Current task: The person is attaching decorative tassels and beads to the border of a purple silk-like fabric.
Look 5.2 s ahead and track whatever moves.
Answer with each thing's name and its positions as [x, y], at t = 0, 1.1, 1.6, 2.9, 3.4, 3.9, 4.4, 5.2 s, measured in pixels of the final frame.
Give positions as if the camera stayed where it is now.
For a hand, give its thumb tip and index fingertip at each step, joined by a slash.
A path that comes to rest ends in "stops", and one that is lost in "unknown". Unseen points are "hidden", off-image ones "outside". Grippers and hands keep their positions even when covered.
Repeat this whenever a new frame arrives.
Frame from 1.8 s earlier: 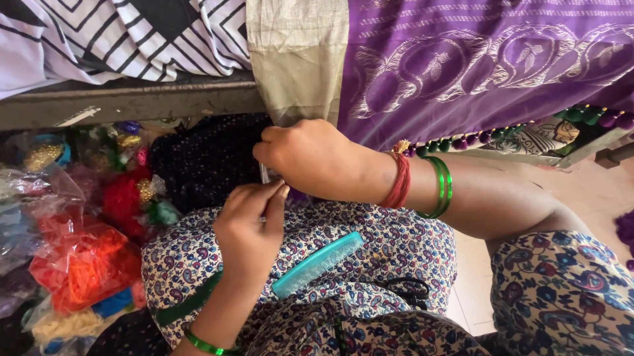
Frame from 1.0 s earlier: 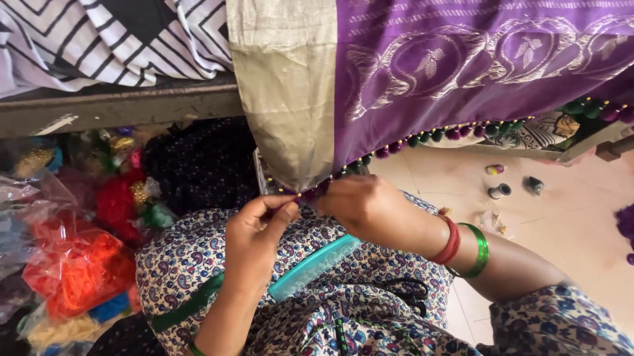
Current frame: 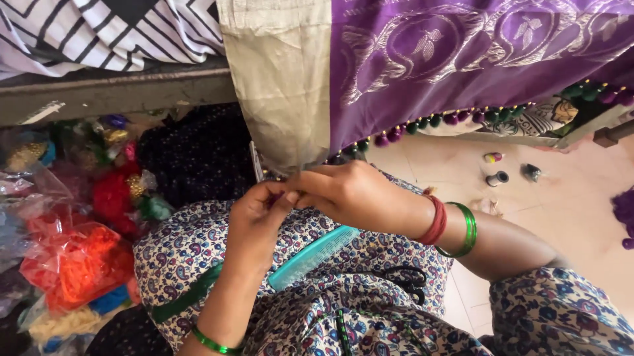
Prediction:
purple and gold silk fabric with tassels: [396, 64] [374, 79] [375, 84] [363, 89] [385, 70] [380, 68] [379, 66] [382, 71]
left hand: [295, 195]/[297, 189] [296, 192]/[293, 186] [300, 195]/[287, 191] [290, 179]/[293, 194] [291, 190]/[284, 187] [303, 198]/[297, 197] [313, 202]/[310, 194] [301, 204]/[301, 192]
right hand: [305, 205]/[291, 188] [306, 174]/[301, 168] [308, 185]/[307, 186] [308, 185]/[308, 183] [303, 186]/[306, 179] [305, 183]/[307, 176] [329, 203]/[315, 192] [317, 209]/[294, 193]

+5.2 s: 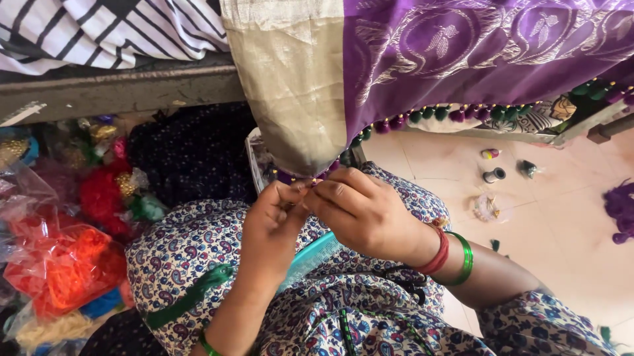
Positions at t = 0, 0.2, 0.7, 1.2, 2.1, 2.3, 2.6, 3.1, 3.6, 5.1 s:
purple and gold silk fabric with tassels: [401, 64] [397, 71] [390, 79] [382, 78] [396, 55] [397, 51] [398, 52] [402, 54] [380, 74] [375, 70]
left hand: [310, 203]/[311, 191] [302, 199]/[303, 194] [316, 205]/[310, 206] [324, 207]/[316, 196] [287, 177]/[283, 185] [300, 176]/[301, 177] [317, 181]/[317, 174] [301, 186]/[299, 184] [318, 195]/[312, 189] [291, 186]/[291, 191]
right hand: [329, 209]/[306, 193] [325, 204]/[310, 188] [337, 163]/[333, 165] [325, 196]/[323, 192] [344, 184]/[320, 173] [333, 190]/[321, 179] [339, 178]/[327, 168] [323, 189]/[307, 170] [333, 200]/[327, 181] [333, 189]/[340, 190]

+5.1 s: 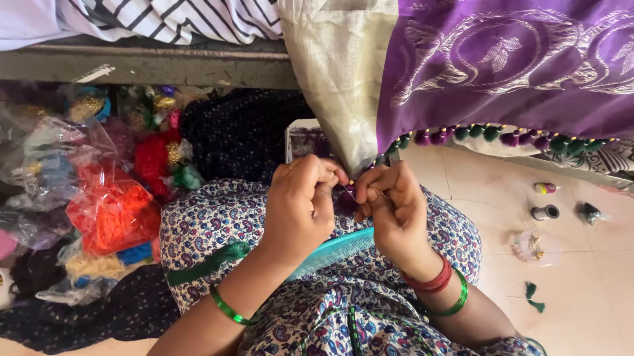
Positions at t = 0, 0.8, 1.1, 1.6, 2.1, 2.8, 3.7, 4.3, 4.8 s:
purple and gold silk fabric with tassels: [436, 71] [432, 79] [430, 70] [456, 50] [422, 60] [436, 67] [457, 41] [461, 39] [454, 57]
large black-handled scissors: hidden hidden hidden [432, 304] [408, 233] [412, 231] [419, 182] [410, 180] [443, 245]
left hand: [328, 177]/[328, 181] [338, 210]/[336, 208] [333, 196]/[326, 194] [318, 147]/[314, 149] [301, 160]/[301, 160] [306, 156]/[306, 162] [330, 148]/[337, 148] [335, 154]/[338, 154] [335, 118]/[341, 111]
right hand: [369, 187]/[377, 189] [344, 242]/[339, 239] [404, 284]/[399, 278] [457, 333]/[445, 310] [423, 279]/[430, 271] [416, 270]/[428, 264] [425, 227]/[452, 207] [417, 217]/[445, 200] [449, 275]/[472, 269]

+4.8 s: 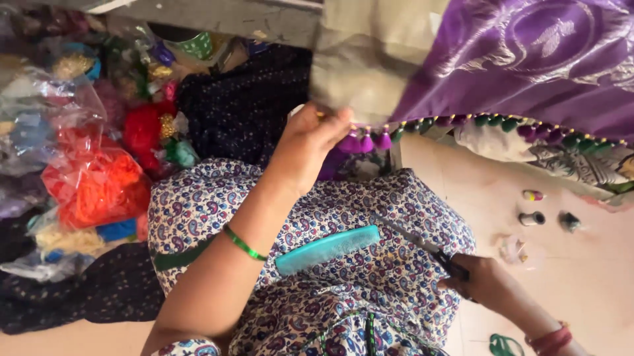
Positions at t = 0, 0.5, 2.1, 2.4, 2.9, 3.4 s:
purple and gold silk fabric with tassels: [466, 64] [425, 85] [337, 133] [346, 132] [340, 124] [346, 100]
large black-handled scissors: [434, 253] [416, 274] [460, 239] [458, 190] [451, 184] [446, 200]
left hand: [344, 114]/[351, 108] [339, 124]/[339, 119] [342, 122]/[347, 125] [346, 133]/[347, 130] [346, 135]/[346, 126] [338, 115]/[340, 111]
right hand: [439, 283]/[462, 278] [434, 309]/[431, 286] [479, 276]/[481, 263] [493, 237]/[492, 218] [484, 227]/[487, 206] [472, 244]/[478, 224]

